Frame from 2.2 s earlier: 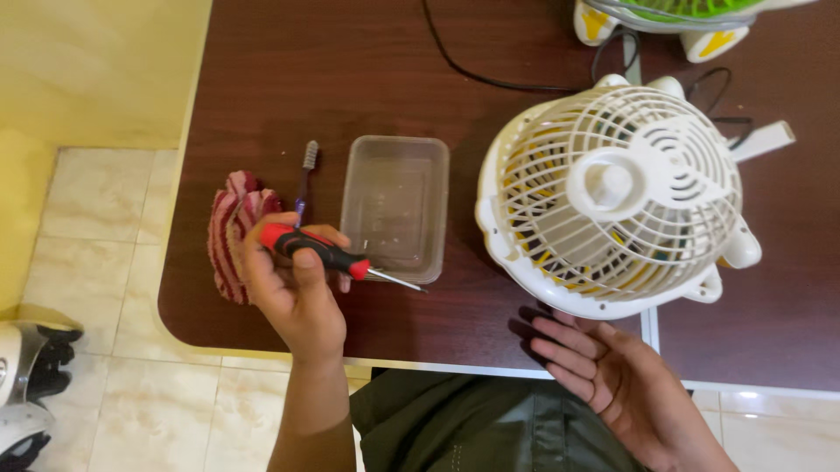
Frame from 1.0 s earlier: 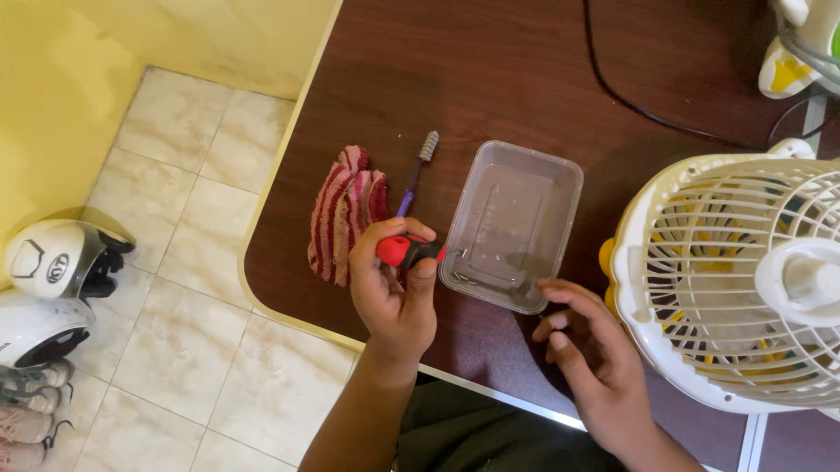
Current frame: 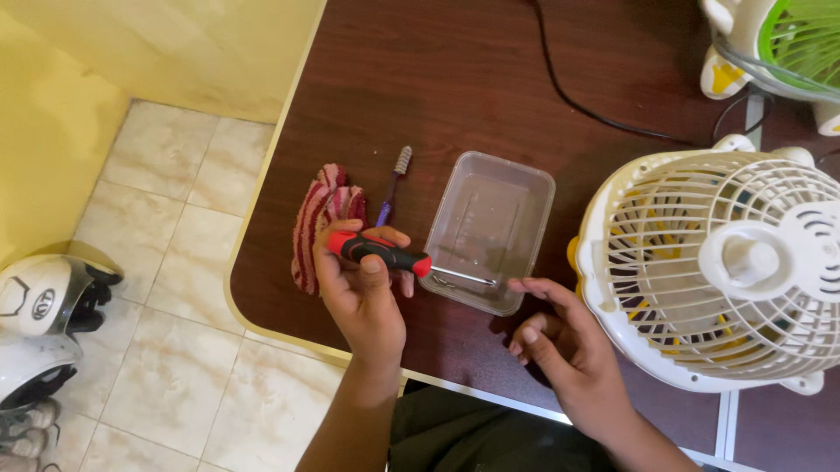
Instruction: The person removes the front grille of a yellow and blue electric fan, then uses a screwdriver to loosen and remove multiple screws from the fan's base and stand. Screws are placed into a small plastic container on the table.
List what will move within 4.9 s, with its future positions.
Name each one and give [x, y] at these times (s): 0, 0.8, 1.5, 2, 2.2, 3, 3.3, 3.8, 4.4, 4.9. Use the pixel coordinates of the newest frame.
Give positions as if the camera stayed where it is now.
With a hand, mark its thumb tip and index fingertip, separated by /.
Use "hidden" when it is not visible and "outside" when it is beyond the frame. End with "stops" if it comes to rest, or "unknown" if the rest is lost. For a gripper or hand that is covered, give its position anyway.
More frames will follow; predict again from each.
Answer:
red and black screwdriver: [398, 260] [467, 322] [660, 377] [705, 396] [701, 396] [702, 394] [688, 374] [669, 360] [671, 347] [663, 327]
white and yellow electric fan: [724, 265] [724, 265] [724, 265] [724, 265] [724, 265] [724, 265] [724, 265] [724, 265] [724, 265] [710, 248]
small metal screw: [495, 283] [573, 363] [765, 420] [776, 418] [788, 422] [797, 424] [827, 433] outside outside [836, 390]
left hand: [372, 256]/[358, 226] [430, 331]/[411, 274] [637, 393]/[586, 307] [683, 425]/[625, 331] [680, 417]/[627, 332] [678, 406]/[630, 331] [656, 372]/[628, 318] [624, 344]/[618, 314] [624, 330]/[623, 305] [624, 317]/[614, 284]
right hand: [530, 335]/[528, 284] [560, 377]/[541, 382] [783, 431]/[773, 421] [796, 427]/[785, 419] [808, 430]/[794, 420] [801, 424]/[809, 421] [825, 426]/outside outside outside/[819, 355] [814, 382]/[773, 362]

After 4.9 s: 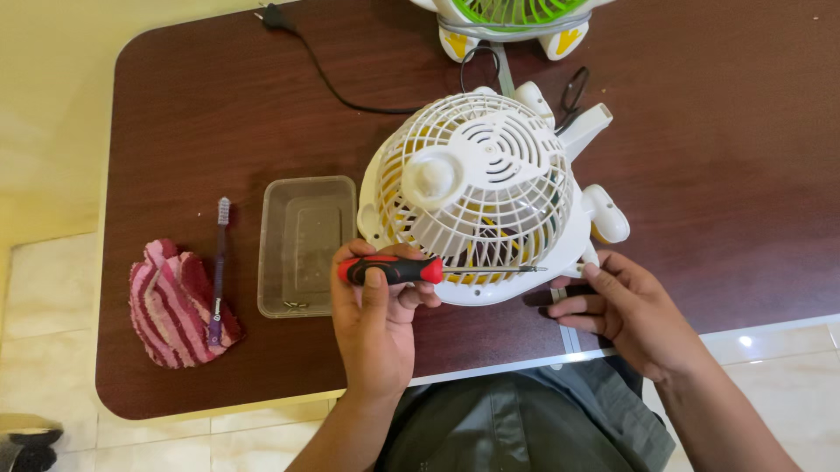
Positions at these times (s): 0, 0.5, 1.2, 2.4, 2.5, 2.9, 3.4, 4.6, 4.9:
red and black screwdriver: [415, 270] [450, 283] [523, 265] [569, 246] [569, 242] [590, 251] [587, 267] [610, 241] [612, 222]
white and yellow electric fan: [475, 194] [471, 190] [486, 184] stops
small metal screw: [541, 269] [558, 296] [572, 278] hidden hidden hidden hidden hidden hidden
left hand: [371, 273]/[373, 250] [444, 294]/[401, 248] [539, 281]/[505, 199] [583, 276]/[587, 178] [585, 271]/[588, 172] [604, 279]/[613, 192] [589, 288]/[628, 202] [614, 278]/[669, 174] [618, 256]/[653, 177]
right hand: [594, 268]/[573, 265] [558, 291]/[537, 287] [555, 296]/[534, 288] [557, 295]/[535, 291] [556, 296]/[535, 293] [556, 296]/[537, 298] [559, 299]/[536, 282] [560, 297]/[539, 290] [558, 297]/[538, 294]

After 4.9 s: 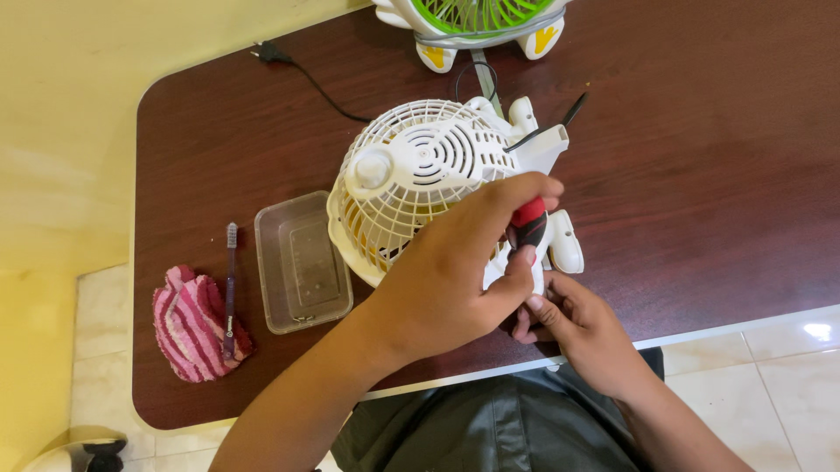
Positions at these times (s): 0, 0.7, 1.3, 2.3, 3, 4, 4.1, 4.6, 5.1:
left hand: [545, 259]/[555, 181] [543, 252]/[548, 165] [550, 261]/[560, 199] [551, 254]/[557, 188] [539, 246]/[553, 190] [549, 266]/[547, 202] stops

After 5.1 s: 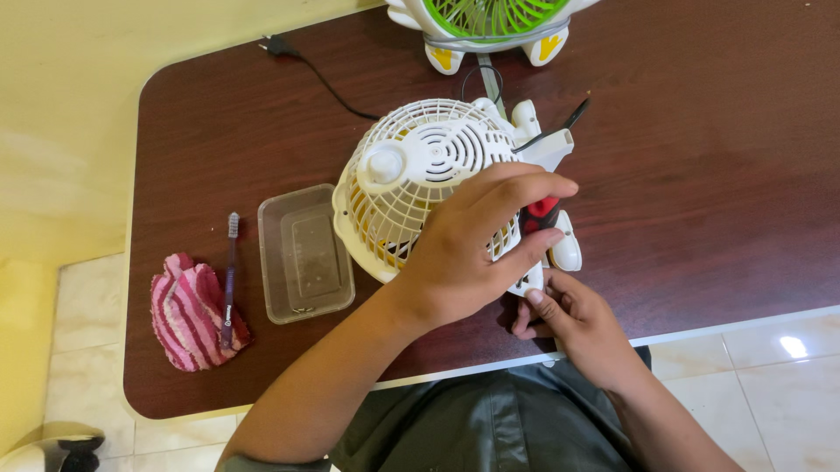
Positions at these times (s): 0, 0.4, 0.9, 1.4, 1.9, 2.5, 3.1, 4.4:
red and black screwdriver: [539, 218] [543, 223] [532, 225] [548, 235] [545, 234] [539, 219] [353, 273] [158, 297]
white and yellow electric fan: [445, 195] [446, 195] [446, 197] [445, 195] [445, 195] [443, 194] [441, 199] [417, 203]
left hand: [556, 244]/[563, 190] [558, 249]/[570, 194] [547, 245]/[567, 199] [564, 273]/[572, 199] [564, 264]/[576, 199] [554, 240]/[562, 185] [356, 279]/[323, 232] [145, 293]/[115, 280]
right hand: [535, 291]/[516, 289] [535, 291]/[516, 291] [536, 291]/[517, 292] [536, 290]/[519, 292] [535, 290]/[517, 292] [534, 290]/[517, 293] [535, 290]/[522, 301] [340, 349]/[328, 327]

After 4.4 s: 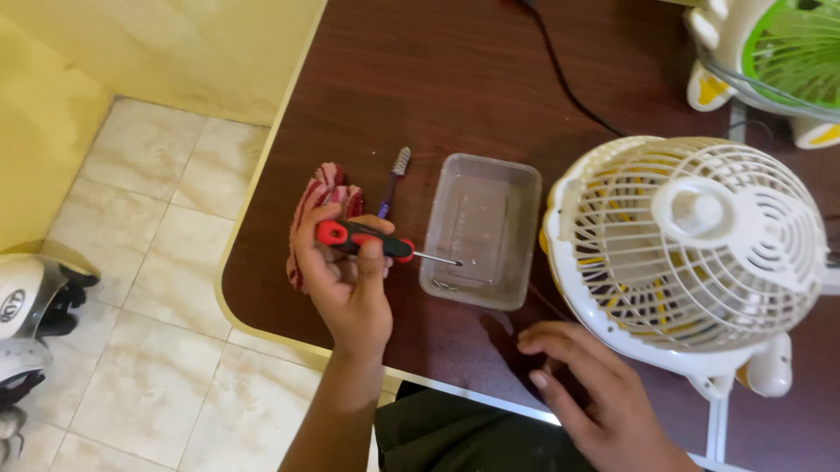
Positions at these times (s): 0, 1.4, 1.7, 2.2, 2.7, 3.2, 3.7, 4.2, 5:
red and black screwdriver: [381, 244] [387, 234] [398, 249] [444, 282] [529, 303] [671, 349] [724, 371] [737, 378] [801, 374]
small metal screw: hidden [474, 268] [500, 303] [552, 343] [642, 373] [699, 390] [739, 400] [825, 441] outside
left hand: [377, 237]/[335, 201] [372, 236]/[345, 195] [366, 246]/[354, 201] [411, 282]/[394, 226] [510, 321]/[463, 238] [665, 370]/[591, 267] [728, 410]/[641, 296] [738, 386]/[670, 319] [801, 382]/[730, 301]
right hand: [537, 380]/[532, 350] [504, 333]/[499, 293] [510, 336]/[507, 295] [552, 351]/[550, 338] [646, 381]/[643, 365] [706, 401]/[709, 385] [743, 412]/[747, 400] [831, 448]/outside [829, 389]/[807, 354]

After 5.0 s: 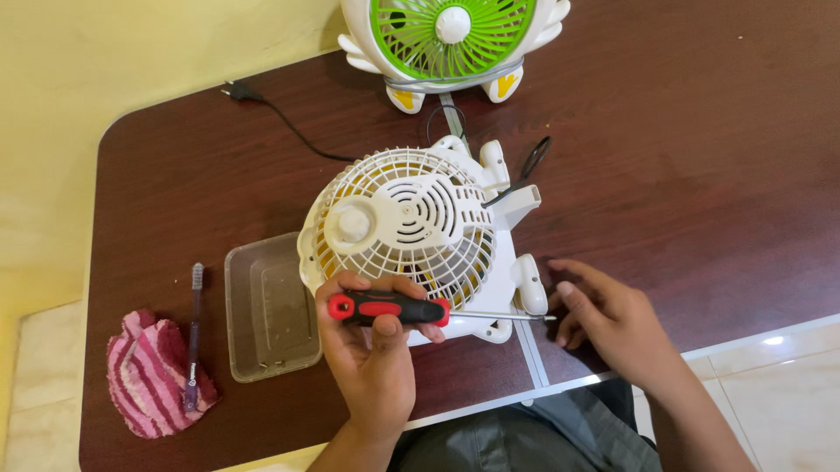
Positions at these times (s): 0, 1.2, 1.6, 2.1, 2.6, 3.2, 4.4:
red and black screwdriver: [419, 311] [355, 266] [387, 282] [414, 279] [437, 278] [454, 275] [471, 290]
white and yellow electric fan: [412, 240] [403, 227] [404, 218] stops
small metal screw: [551, 317] [466, 267] [466, 314] [465, 309] hidden hidden hidden
left hand: [389, 322]/[366, 279] [325, 271]/[312, 244] [382, 295]/[349, 236] [435, 299]/[387, 225] [464, 304]/[419, 224] [477, 302]/[461, 230] [476, 313]/[490, 267]
right hand: [562, 288]/[553, 266] [503, 311]/[491, 286] [486, 323]/[486, 283] [484, 325]/[483, 282] [486, 325]/[484, 281] [487, 322]/[485, 280] [491, 315]/[487, 279]

